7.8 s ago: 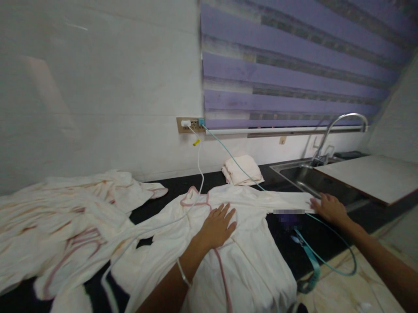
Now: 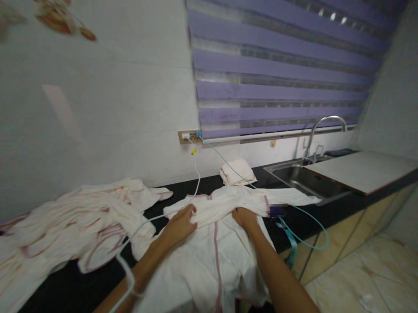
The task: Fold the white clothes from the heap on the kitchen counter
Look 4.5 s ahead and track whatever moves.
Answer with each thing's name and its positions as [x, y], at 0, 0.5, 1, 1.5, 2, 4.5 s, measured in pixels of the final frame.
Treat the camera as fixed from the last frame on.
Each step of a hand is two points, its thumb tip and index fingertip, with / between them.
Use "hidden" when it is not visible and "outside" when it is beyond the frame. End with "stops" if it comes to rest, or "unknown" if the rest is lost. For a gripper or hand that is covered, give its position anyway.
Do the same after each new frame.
left hand: [194, 223]/[197, 214] [163, 234]/[158, 245] [175, 232]/[175, 234] [214, 212]/[208, 203] [206, 211]/[203, 200] [207, 210]/[205, 200]

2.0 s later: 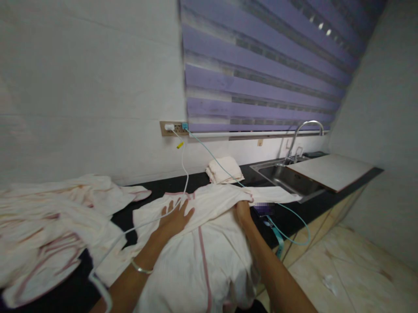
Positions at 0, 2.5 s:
right hand: [229, 196]/[225, 194] [284, 156]/[288, 154]

